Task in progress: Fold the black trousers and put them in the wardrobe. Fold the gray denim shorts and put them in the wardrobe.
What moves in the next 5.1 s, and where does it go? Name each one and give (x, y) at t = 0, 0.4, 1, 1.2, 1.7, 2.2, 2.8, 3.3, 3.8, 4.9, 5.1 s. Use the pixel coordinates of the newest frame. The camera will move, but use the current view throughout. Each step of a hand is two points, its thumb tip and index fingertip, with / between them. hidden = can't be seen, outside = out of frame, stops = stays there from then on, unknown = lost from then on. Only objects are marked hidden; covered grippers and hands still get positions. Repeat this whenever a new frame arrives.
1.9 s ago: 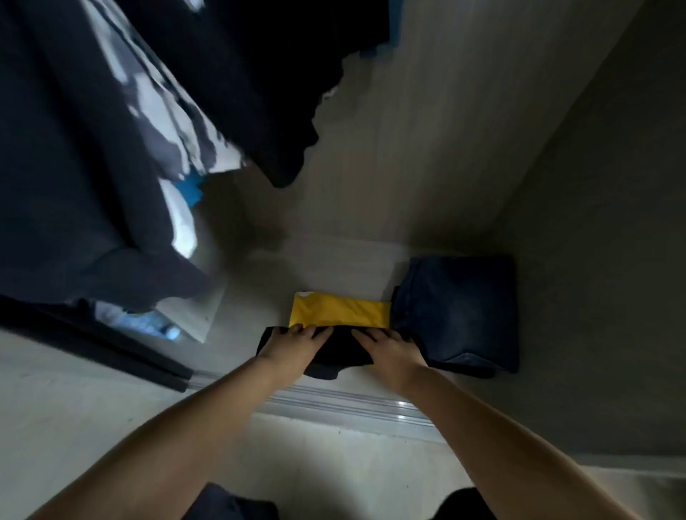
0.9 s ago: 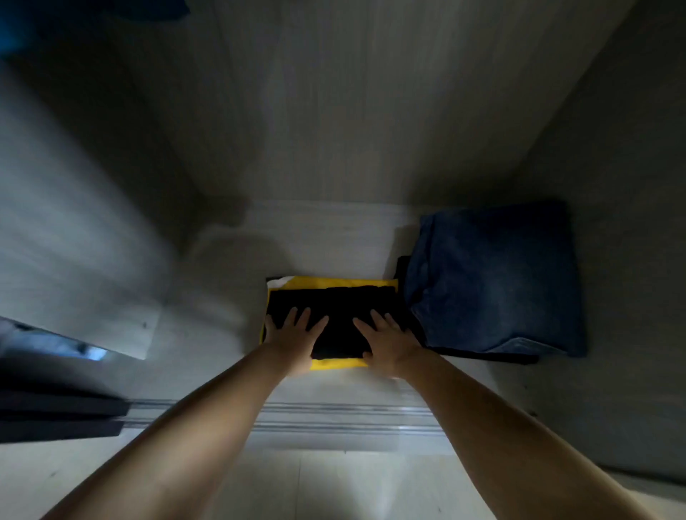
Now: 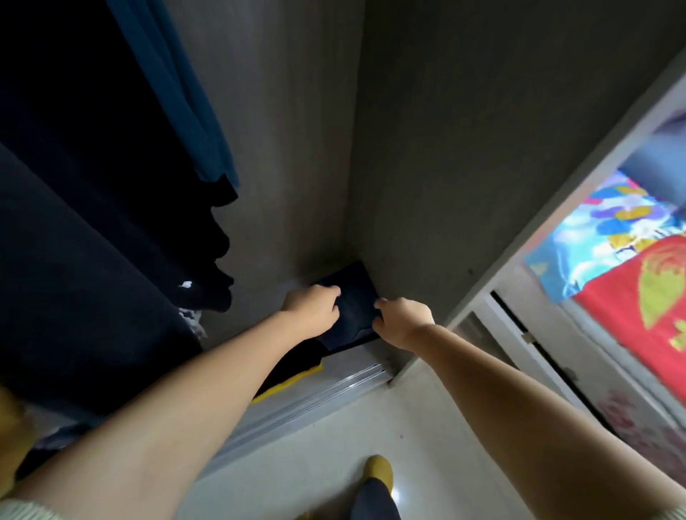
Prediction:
left hand: (336, 299)/(338, 290) (488, 351)/(488, 340) outside outside outside outside outside outside outside outside outside
right hand: (378, 313)/(378, 304) (548, 391)/(550, 384) outside outside outside outside outside outside outside outside outside

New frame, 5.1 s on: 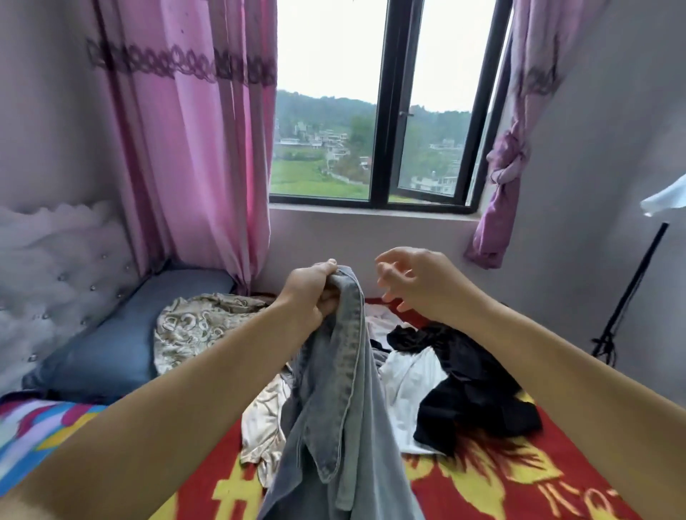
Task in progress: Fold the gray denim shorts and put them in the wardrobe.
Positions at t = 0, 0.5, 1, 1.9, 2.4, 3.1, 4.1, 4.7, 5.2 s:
gray-blue denim garment: (338, 413) (350, 389) (378, 386) (359, 403) (361, 394) (359, 355) (387, 379) (424, 366) (374, 368)
left hand: (336, 261)/(339, 266) (355, 264)/(345, 228) (338, 293)/(326, 279) (338, 321)/(339, 311) (315, 282)/(327, 277) (303, 236)/(304, 245) (357, 263)/(361, 200) (368, 260)/(386, 244) (345, 239)/(350, 231)
right hand: (377, 264)/(373, 259) (394, 271)/(386, 278) (435, 314)/(422, 291) (487, 279)/(456, 266) (459, 287)/(431, 285) (441, 253)/(446, 256) (408, 273)/(378, 245) (436, 267)/(406, 248) (418, 295)/(428, 294)

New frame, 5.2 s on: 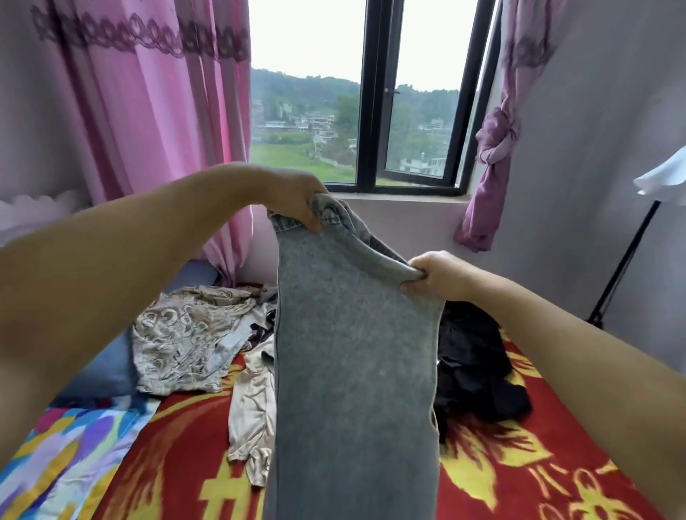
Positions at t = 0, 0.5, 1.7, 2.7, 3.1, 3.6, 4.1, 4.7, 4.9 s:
gray-blue denim garment: (356, 370) (356, 366) (356, 509) outside outside outside outside outside outside
left hand: (319, 231)/(325, 222) (321, 381)/(334, 371) outside outside outside outside/(328, 515) outside outside outside
right hand: (402, 288)/(413, 288) (415, 384)/(413, 380) outside outside outside outside outside outside outside

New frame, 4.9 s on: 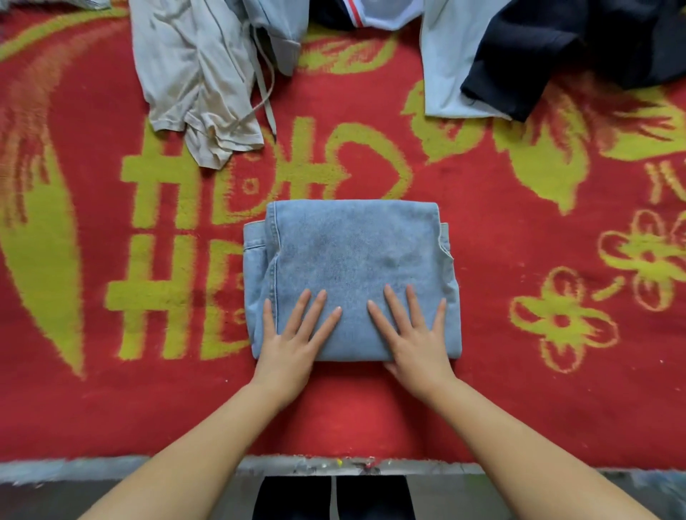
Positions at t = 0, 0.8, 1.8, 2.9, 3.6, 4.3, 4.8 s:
gray-blue denim garment: (353, 280) (147, 249) hidden outside outside outside outside
left hand: (302, 352)/(332, 307) (134, 285)/(162, 196) unknown
right hand: (396, 374)/(375, 308) (332, 227)/(238, 172) unknown

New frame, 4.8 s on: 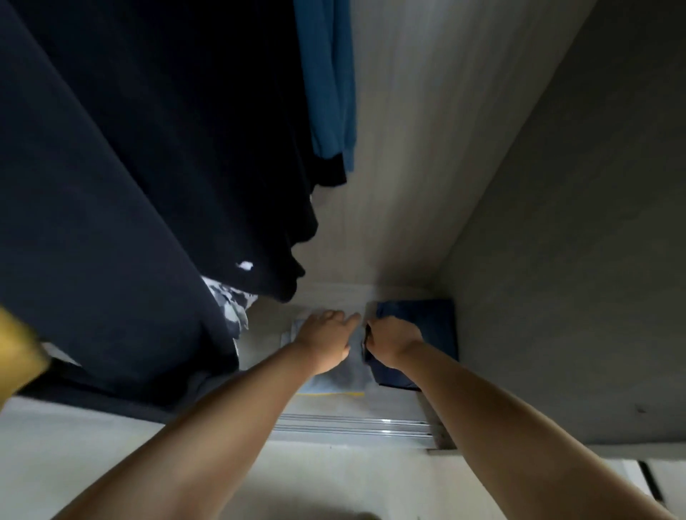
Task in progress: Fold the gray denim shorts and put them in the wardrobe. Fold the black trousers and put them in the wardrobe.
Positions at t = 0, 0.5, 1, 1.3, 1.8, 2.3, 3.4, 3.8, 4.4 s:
left hand: (347, 341)/(356, 308) (406, 292)/(396, 283) outside/(679, 482) outside unknown
right hand: (370, 329)/(372, 326) (446, 305)/(448, 309) outside unknown

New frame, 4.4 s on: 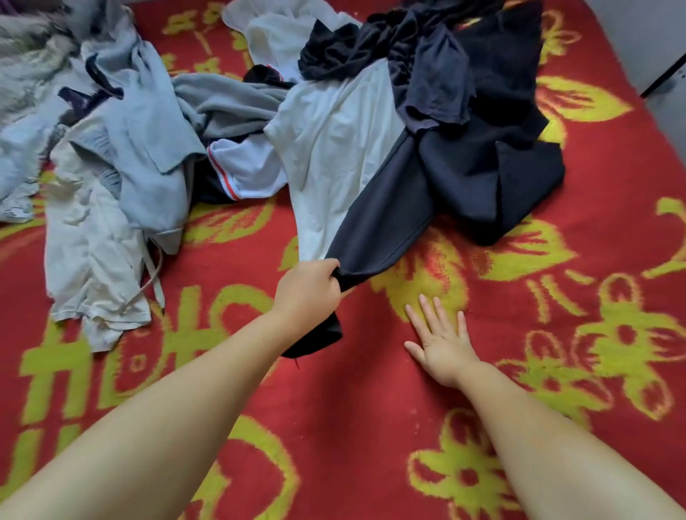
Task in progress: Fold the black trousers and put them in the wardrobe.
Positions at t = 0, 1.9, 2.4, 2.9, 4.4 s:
black trousers with metal button: (456, 166) hidden hidden hidden (329, 380)

